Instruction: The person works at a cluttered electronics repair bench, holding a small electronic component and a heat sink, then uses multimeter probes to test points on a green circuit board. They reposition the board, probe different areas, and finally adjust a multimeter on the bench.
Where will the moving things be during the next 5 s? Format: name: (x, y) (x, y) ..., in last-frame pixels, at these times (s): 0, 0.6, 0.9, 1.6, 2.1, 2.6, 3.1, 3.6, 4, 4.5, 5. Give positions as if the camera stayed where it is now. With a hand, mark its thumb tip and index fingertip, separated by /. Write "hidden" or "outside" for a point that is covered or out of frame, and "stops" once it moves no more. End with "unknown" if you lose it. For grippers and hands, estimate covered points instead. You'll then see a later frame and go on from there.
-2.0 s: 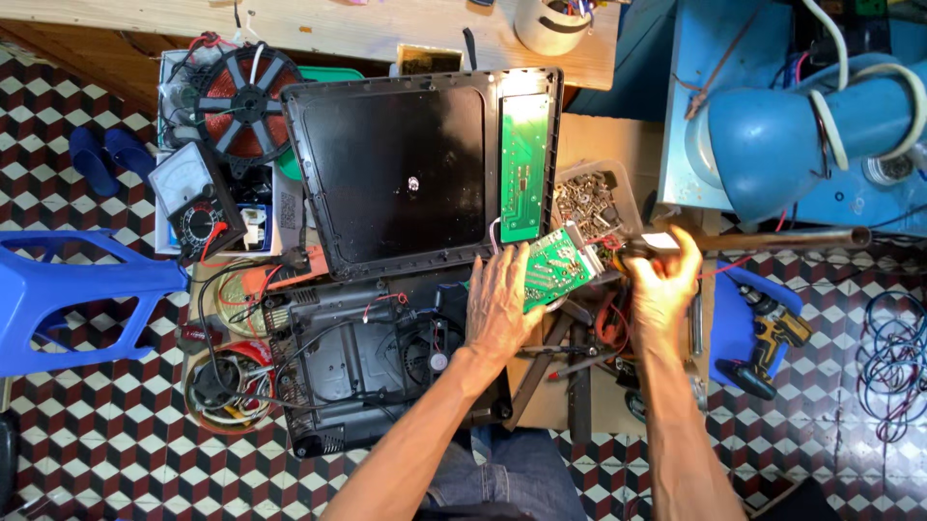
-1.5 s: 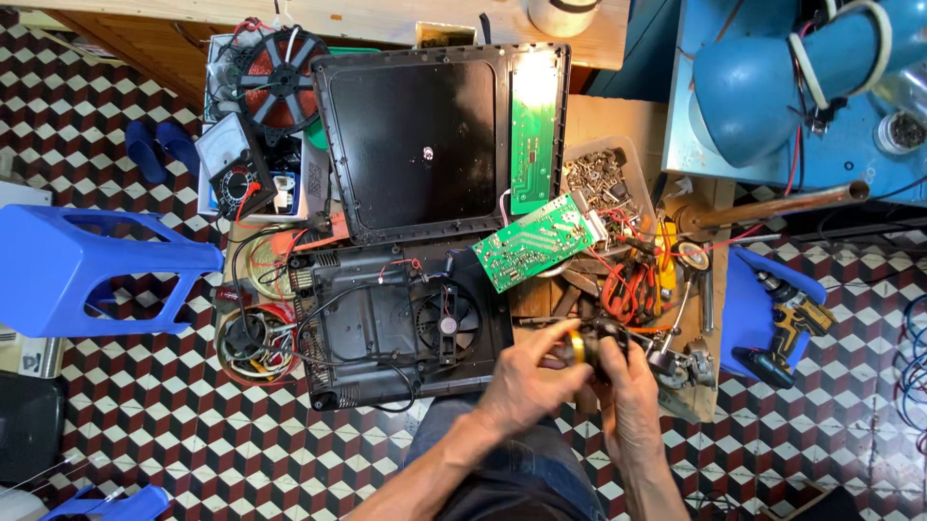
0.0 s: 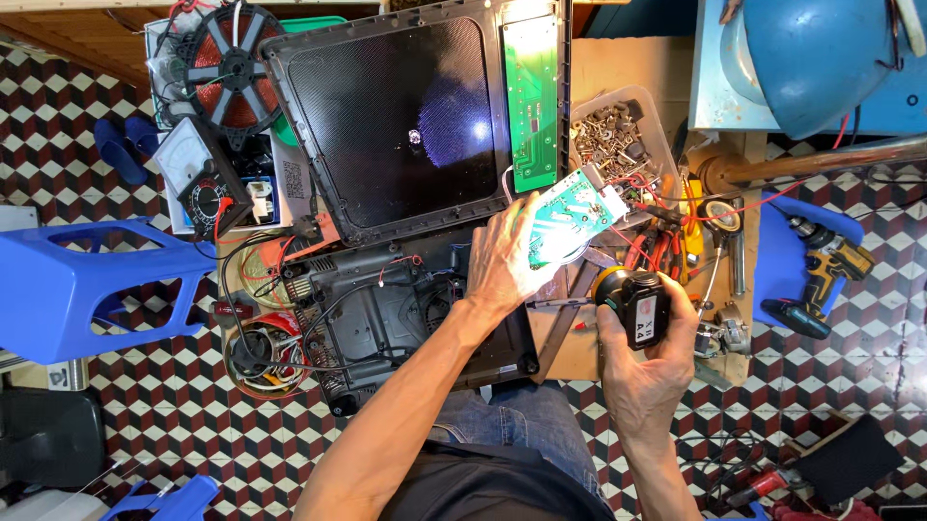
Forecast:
green circuit board with heat sink: (569, 217) (562, 224) (549, 230) stops
black headlamp with yellow rim: (633, 304) (604, 311) (602, 312) (579, 314) (578, 305) (596, 288) (612, 279) (600, 281) stops
left hand: (557, 266)/(531, 194) (546, 284)/(526, 199) (501, 279)/(448, 235) (530, 265)/(511, 254) (537, 258)/(514, 239) (536, 260)/(525, 245) (537, 259)/(508, 247) (538, 259)/(510, 246) (540, 256)/(510, 241) (541, 259)/(512, 242) (542, 257)/(503, 237)
right hand: (603, 312)/(657, 278) (576, 326)/(637, 284) (573, 327)/(630, 284) (550, 330)/(602, 286) (551, 319)/(602, 278) (567, 299)/(621, 263) (587, 288)/(638, 255) (573, 293)/(622, 257) stops

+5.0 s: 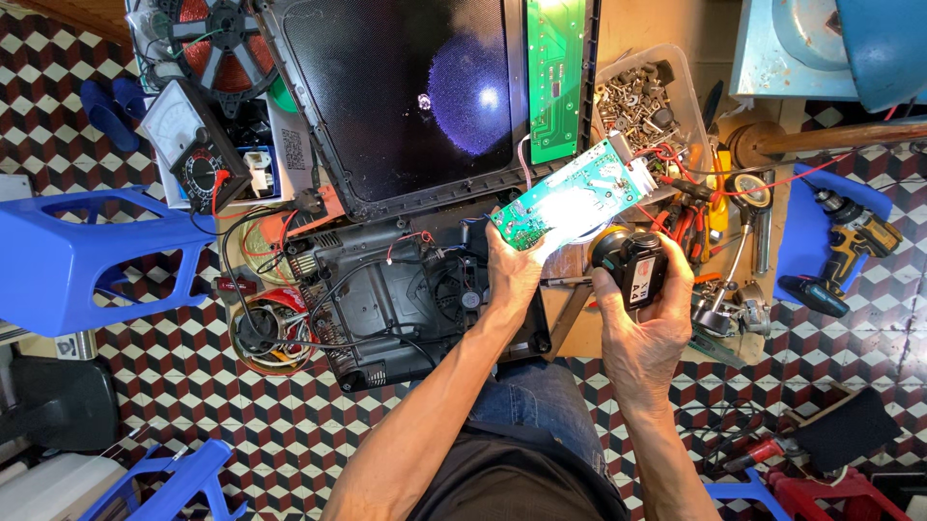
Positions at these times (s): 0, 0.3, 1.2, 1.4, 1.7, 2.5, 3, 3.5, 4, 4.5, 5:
green circuit board with heat sink: (569, 198) (567, 200) (589, 196) (588, 195) (588, 195) (584, 201) (583, 200) (561, 168) (540, 165) (551, 175) (555, 174)
black headlamp with yellow rim: (629, 265) (632, 264) (648, 292) (642, 283) (649, 273) (638, 267) (635, 265) (636, 258) (615, 233) (608, 231) (610, 226)
left hand: (558, 232)/(515, 210) (550, 257)/(476, 225) (562, 252)/(553, 210) (564, 251)/(554, 205) (562, 257)/(552, 203) (563, 261)/(556, 206) (561, 260)/(554, 205) (525, 214)/(528, 191) (489, 185)/(508, 178) (499, 195)/(514, 188) (503, 197)/(519, 191)
right hand: (599, 276)/(654, 237) (604, 278)/(660, 239) (621, 304)/(678, 269) (610, 295)/(675, 259) (616, 281)/(682, 246) (604, 278)/(666, 239) (603, 278)/(664, 237) (609, 270)/(670, 231) (590, 250)/(645, 208) (584, 245)/(639, 205) (585, 240)/(640, 200)

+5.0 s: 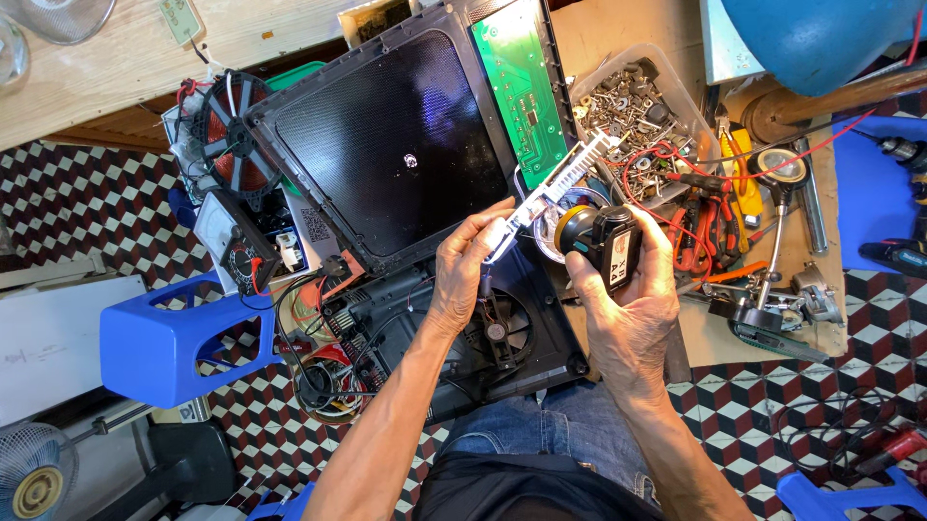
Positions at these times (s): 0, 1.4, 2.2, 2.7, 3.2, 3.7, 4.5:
green circuit board with heat sink: (545, 194) (536, 189) (538, 185) (547, 185) (546, 188) (545, 192) (526, 191)
black headlamp with yellow rim: (600, 242) (536, 285) (512, 290) (510, 288) (510, 283) (513, 292) (556, 265)
left hand: (496, 227)/(513, 217) (491, 214)/(509, 206) (495, 218)/(511, 207) (499, 221)/(516, 207) (505, 224)/(517, 208) (502, 224)/(516, 208) (472, 217)/(494, 209)
right hand: (575, 260)/(628, 208) (518, 305)/(551, 254) (499, 307)/(518, 256) (501, 309)/(515, 254) (505, 311)/(517, 253) (506, 317)/(518, 259) (541, 289)/(585, 239)

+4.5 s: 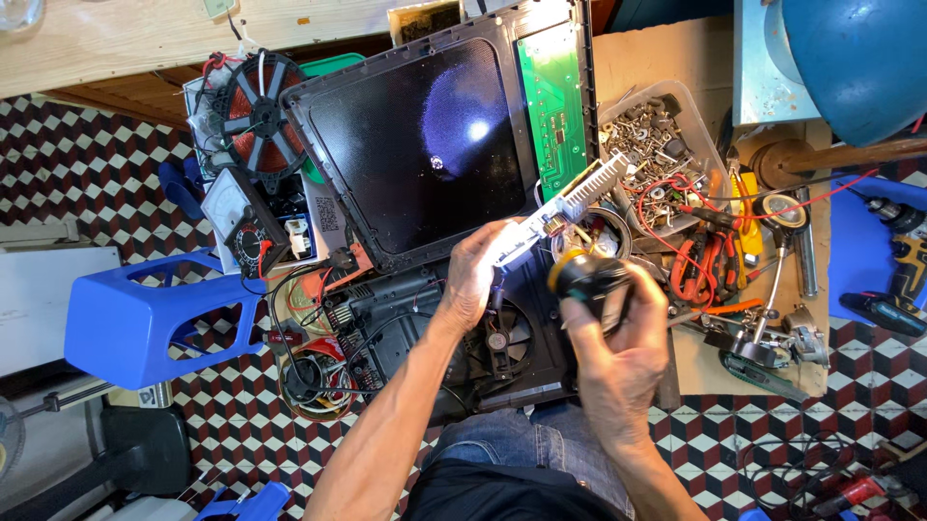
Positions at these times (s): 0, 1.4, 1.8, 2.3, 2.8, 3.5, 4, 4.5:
green circuit board with heat sink: (558, 211) (524, 189) (526, 190) (533, 196) (544, 196) (551, 195) (556, 194) (560, 204)
black headlamp with yellow rim: (589, 285) (548, 239) (549, 240) (554, 245) (562, 239) (557, 240) (547, 246) (558, 257)
left hand: (503, 229)/(524, 224) (459, 176)/(510, 190) (461, 180)/(508, 194) (463, 178)/(507, 202) (468, 169)/(508, 198) (475, 162)/(512, 193) (478, 164)/(520, 194) (496, 187)/(529, 206)
right hand: (574, 307)/(620, 263) (531, 258)/(568, 220) (531, 259)/(569, 222) (536, 266)/(575, 225) (543, 258)/(582, 218) (538, 262)/(577, 219) (528, 265)/(566, 225) (540, 279)/(578, 238)

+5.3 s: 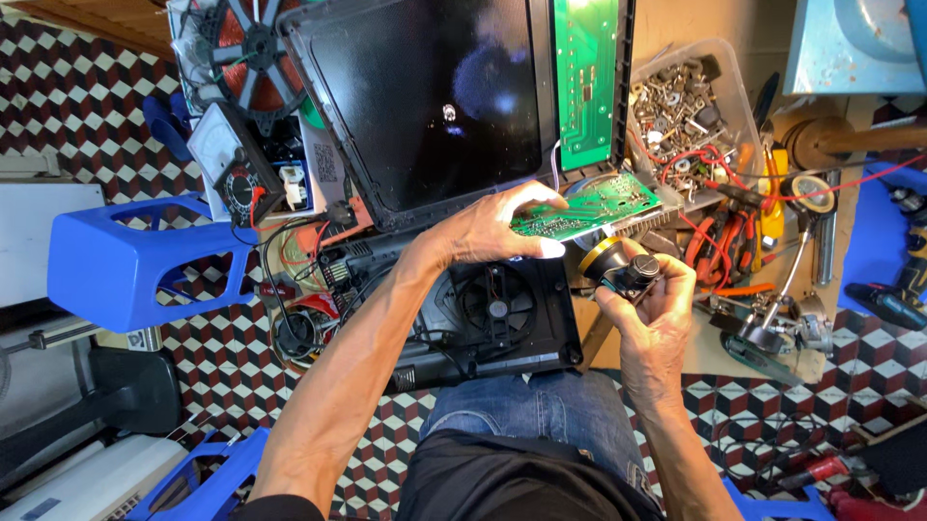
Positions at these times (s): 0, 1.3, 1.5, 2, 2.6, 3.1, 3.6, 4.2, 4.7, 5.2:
black headlamp with yellow rim: (617, 268) (658, 233) (661, 217) (659, 206) (648, 270) (642, 272) (630, 264) (616, 270) stops
left hand: (552, 255)/(559, 208) (572, 271)/(563, 213) (576, 292)/(548, 263) (566, 241)/(572, 232) (565, 248)/(565, 240) (573, 249)/(573, 235) (577, 248)/(572, 233) (579, 250)/(574, 236) (578, 249)/(568, 240) (580, 249)/(571, 244)
right hand: (604, 293)/(647, 259) (643, 253)/(680, 223) (646, 236)/(683, 206) (648, 232)/(673, 192) (636, 299)/(669, 250) (628, 300)/(658, 244) (620, 294)/(644, 226) (616, 304)/(628, 250) (613, 299)/(629, 249) (612, 297)/(633, 244)

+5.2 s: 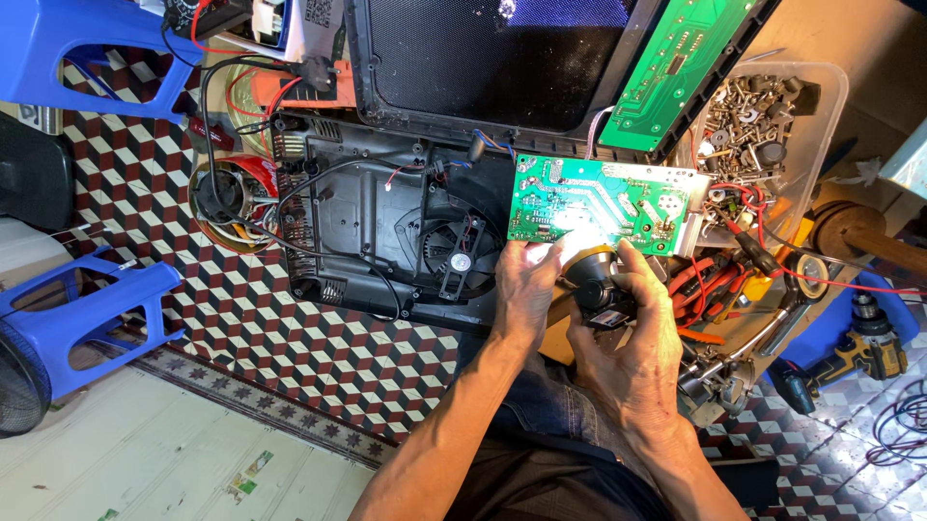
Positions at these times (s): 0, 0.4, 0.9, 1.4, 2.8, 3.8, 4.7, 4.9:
black headlamp with yellow rim: (600, 285) (612, 286) (623, 281) (639, 266) (643, 279) (682, 268) (676, 254) (681, 259)
left hand: (563, 243)/(556, 231) (569, 242)/(565, 228) (575, 240)/(566, 221) (577, 242)/(572, 223) (568, 242)/(575, 233) (578, 238)/(581, 226) (592, 274)/(579, 274) (589, 283)/(578, 242)
right hand: (575, 312)/(625, 273) (584, 312)/(638, 274) (592, 303)/(655, 246) (612, 285)/(673, 248) (614, 299)/(669, 264) (667, 286)/(712, 251) (670, 274)/(703, 241) (670, 279)/(705, 244)

